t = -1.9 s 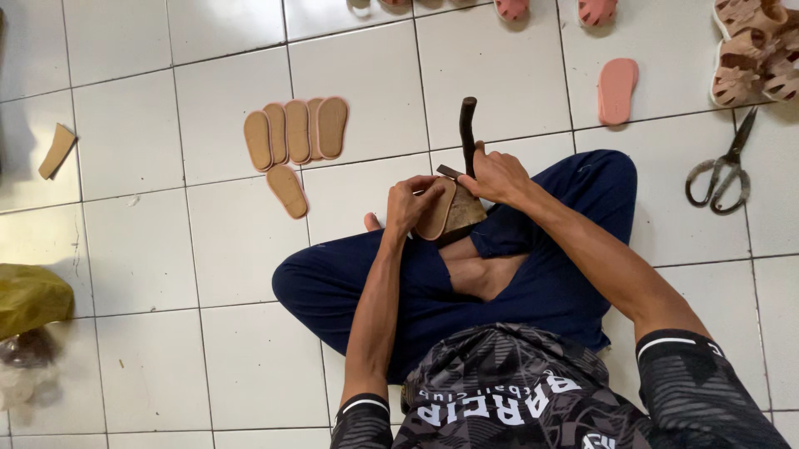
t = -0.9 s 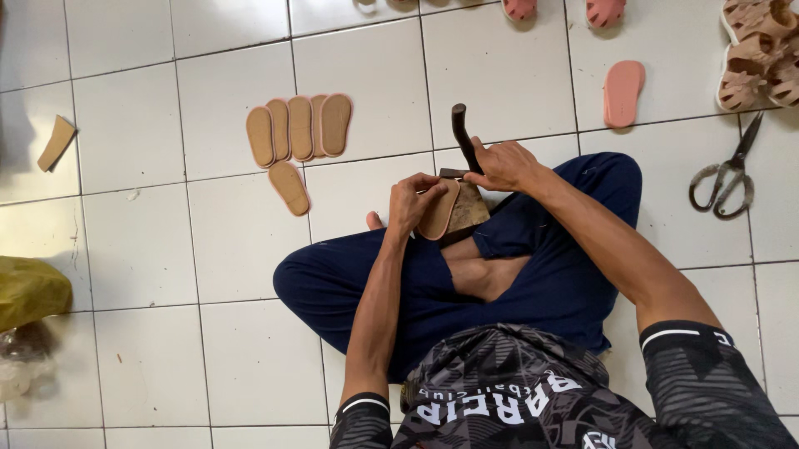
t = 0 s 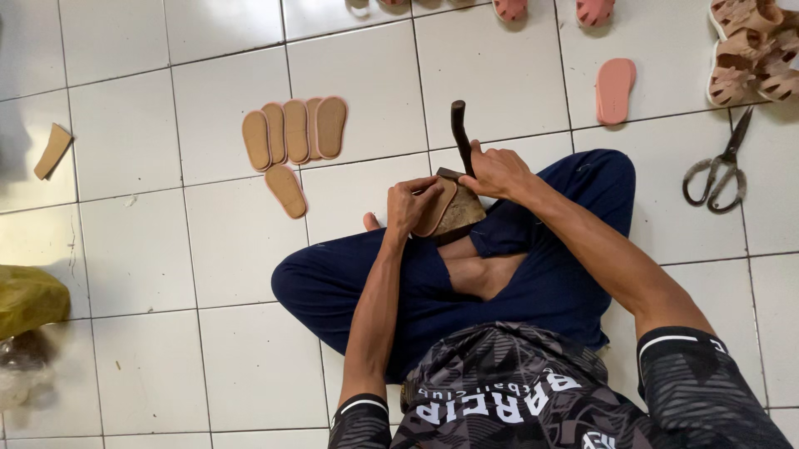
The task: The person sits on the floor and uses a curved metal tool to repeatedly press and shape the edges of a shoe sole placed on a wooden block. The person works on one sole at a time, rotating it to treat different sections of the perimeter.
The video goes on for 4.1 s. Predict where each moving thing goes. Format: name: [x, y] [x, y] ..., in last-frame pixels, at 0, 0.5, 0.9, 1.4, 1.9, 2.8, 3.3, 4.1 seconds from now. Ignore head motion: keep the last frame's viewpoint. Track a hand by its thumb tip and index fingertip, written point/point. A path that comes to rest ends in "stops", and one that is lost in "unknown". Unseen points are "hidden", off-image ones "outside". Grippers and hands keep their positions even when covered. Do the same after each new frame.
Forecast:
curved dark metal tool: [466, 150] [466, 154] [473, 145] [459, 149] [478, 143] [465, 143] [450, 156] [450, 154]
left hand: [439, 185]/[434, 177] [439, 187]/[434, 179] [437, 183]/[430, 172] [437, 185]/[432, 176] [444, 187]/[432, 168] [436, 194]/[418, 173] [440, 191]/[424, 178] [431, 189]/[401, 173]
right hand: [466, 181]/[479, 145] [464, 178]/[470, 138] [467, 173]/[484, 137] [463, 179]/[475, 139] [472, 170]/[490, 130] [460, 173]/[480, 134] [455, 187]/[468, 146] [453, 186]/[468, 146]

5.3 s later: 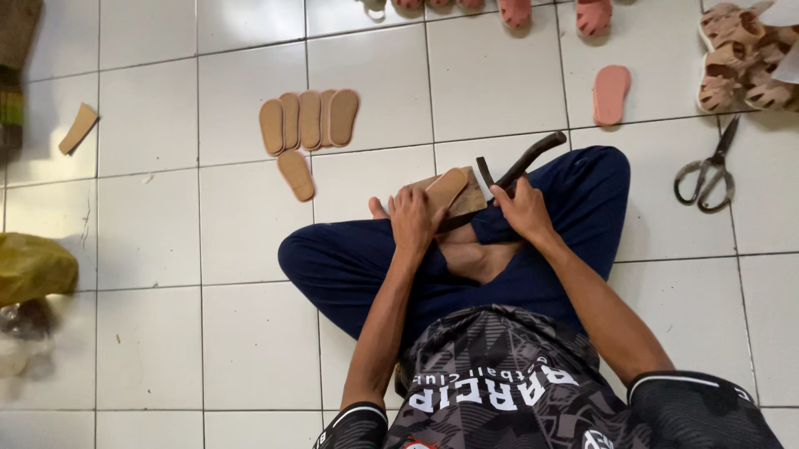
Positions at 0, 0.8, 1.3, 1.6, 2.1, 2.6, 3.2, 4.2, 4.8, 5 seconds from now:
curved dark metal tool: [512, 172] [474, 170] [462, 170] [454, 183] [488, 175] [503, 178] [500, 173] [466, 151] [481, 133] [463, 154]
wooden block: [459, 200] [459, 200] [459, 200] [459, 200] [459, 200] [459, 200] [441, 178] [448, 172] stops
left hand: [444, 209]/[423, 192] [455, 216]/[444, 189] [452, 214]/[444, 192] [453, 218]/[440, 195] [442, 200]/[424, 172] [437, 184]/[426, 157] [420, 186]/[405, 173] [421, 190]/[405, 186] [444, 199]/[438, 173] [445, 197]/[438, 171]
right hand: [495, 189]/[506, 189] [472, 187]/[481, 177] [461, 178]/[469, 167] [460, 195]/[466, 173] [480, 193]/[489, 184] [472, 201]/[484, 203] [471, 184]/[479, 182] [460, 169]/[472, 161] [475, 156]/[483, 147] [463, 170]/[474, 166]

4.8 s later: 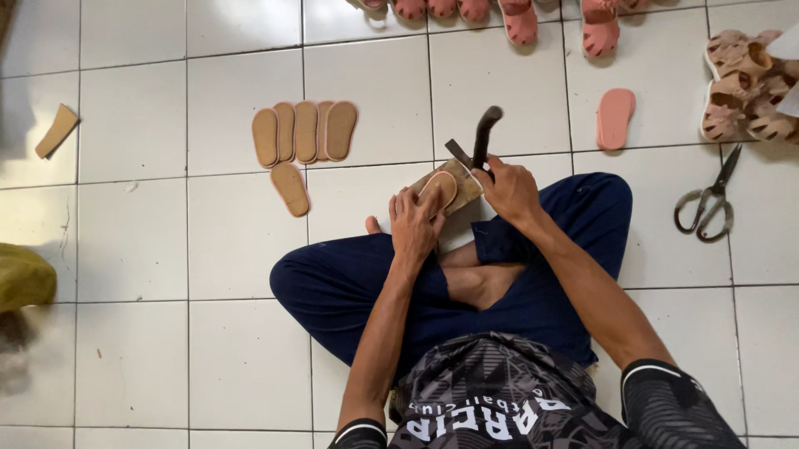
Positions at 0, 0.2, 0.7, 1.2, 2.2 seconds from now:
curved dark metal tool: [481, 148] [462, 168] [468, 180] [474, 185] [542, 196]
tan and pink shoe sole: [436, 196] [434, 196] [433, 196] [430, 197] [458, 176]
left hand: [442, 212]/[436, 187] [442, 211]/[436, 184] [446, 208]/[434, 183] [446, 205]/[424, 182] [443, 188]/[441, 180]
right hand: [474, 171]/[483, 162] [462, 185]/[472, 181] [465, 197]/[471, 192] [464, 205]/[471, 205] [501, 206]/[495, 203]

